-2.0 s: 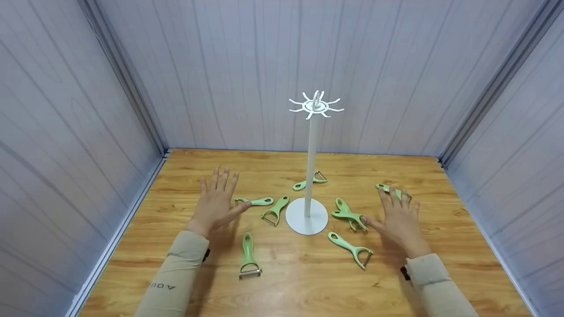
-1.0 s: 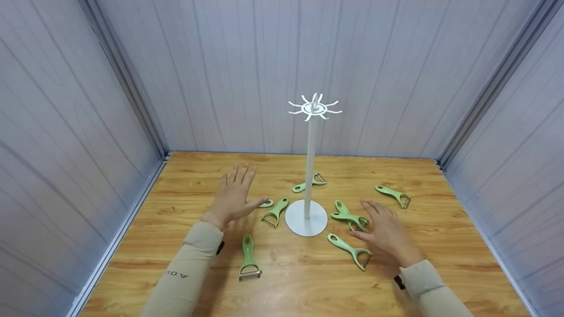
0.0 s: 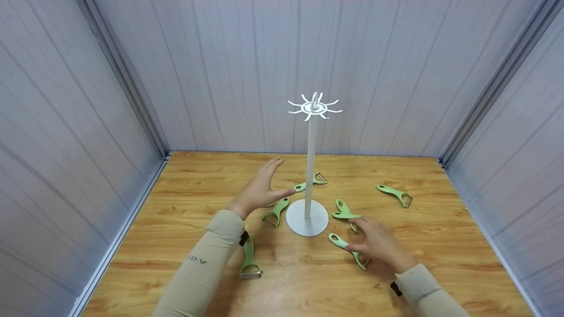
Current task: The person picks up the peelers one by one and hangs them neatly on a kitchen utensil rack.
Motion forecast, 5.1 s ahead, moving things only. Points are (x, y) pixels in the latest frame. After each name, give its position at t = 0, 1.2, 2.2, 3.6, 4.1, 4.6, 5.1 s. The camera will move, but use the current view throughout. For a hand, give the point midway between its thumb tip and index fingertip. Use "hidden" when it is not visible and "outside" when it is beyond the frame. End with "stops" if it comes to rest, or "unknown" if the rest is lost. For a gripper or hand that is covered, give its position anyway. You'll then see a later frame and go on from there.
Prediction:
green Y-shaped peeler: (349, 249) (349, 249) (346, 240) (343, 203) (342, 191) (340, 179) (337, 167)
left hand: (287, 173) (312, 167) stops
right hand: (344, 233) (343, 252) (343, 241) (340, 205) (339, 195) (336, 183) (333, 172)

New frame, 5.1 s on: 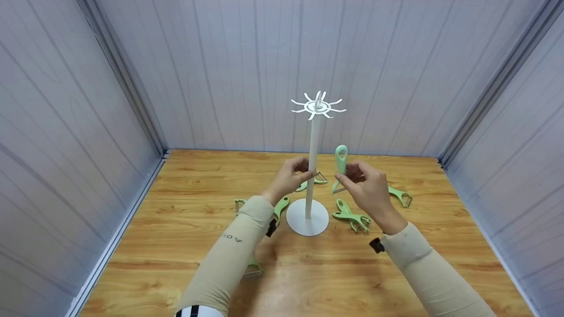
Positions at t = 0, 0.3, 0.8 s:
green Y-shaped peeler: (340, 167) (338, 160) (337, 149)
right hand: (336, 172) (334, 164) (332, 153)

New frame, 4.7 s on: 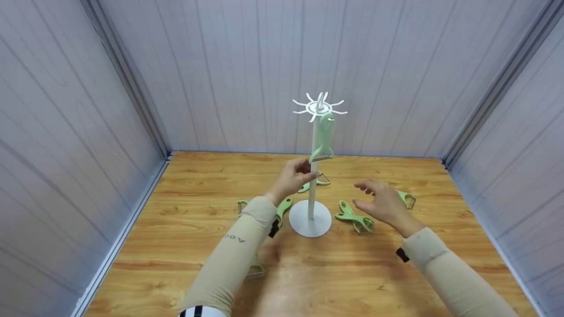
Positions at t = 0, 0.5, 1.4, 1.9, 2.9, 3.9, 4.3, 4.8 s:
green Y-shaped peeler: (355, 218) (355, 218) (355, 218) (353, 218) (355, 215) (357, 199) (356, 198) (353, 191)
right hand: (351, 192) (352, 200) (354, 215) (353, 217) (356, 216) (355, 200) (352, 199) (350, 192)

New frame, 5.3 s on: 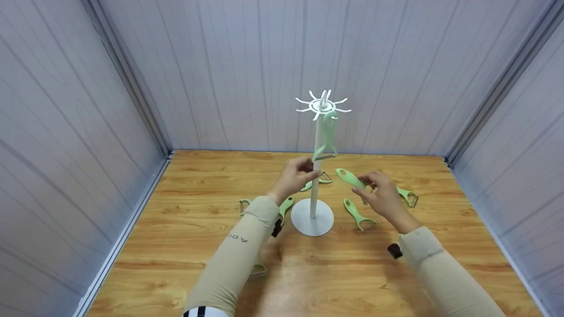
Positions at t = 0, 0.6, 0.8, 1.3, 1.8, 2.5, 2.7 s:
green Y-shaped peeler: (356, 182) (359, 174) (359, 172) (360, 159) (359, 144) (357, 128) (353, 128)
right hand: (352, 183) (355, 174) (356, 172) (356, 159) (355, 146) (352, 130) (348, 130)

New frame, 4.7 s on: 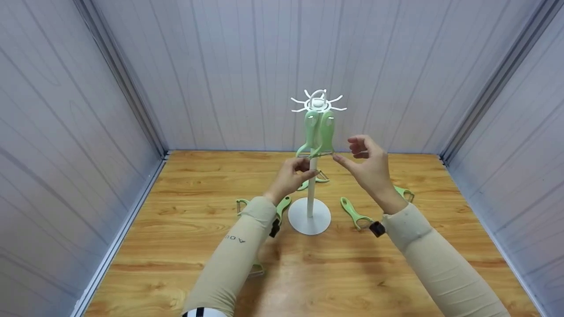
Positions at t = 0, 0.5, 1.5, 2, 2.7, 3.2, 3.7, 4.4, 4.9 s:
right hand: (337, 148) (347, 156) (346, 178) (344, 189) (345, 204) (346, 209) (346, 214) (348, 217) (350, 210)

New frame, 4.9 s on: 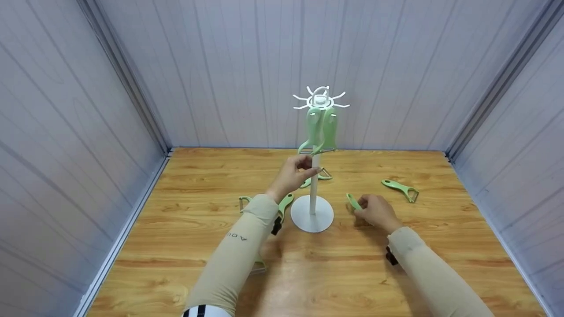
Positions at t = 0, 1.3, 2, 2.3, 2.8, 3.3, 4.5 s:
green Y-shaped peeler: (359, 209) (365, 181) (364, 168) (365, 162) (365, 152) (363, 145) (360, 121)
right hand: (353, 207) (354, 175) (354, 162) (355, 157) (355, 148) (352, 141) (350, 114)

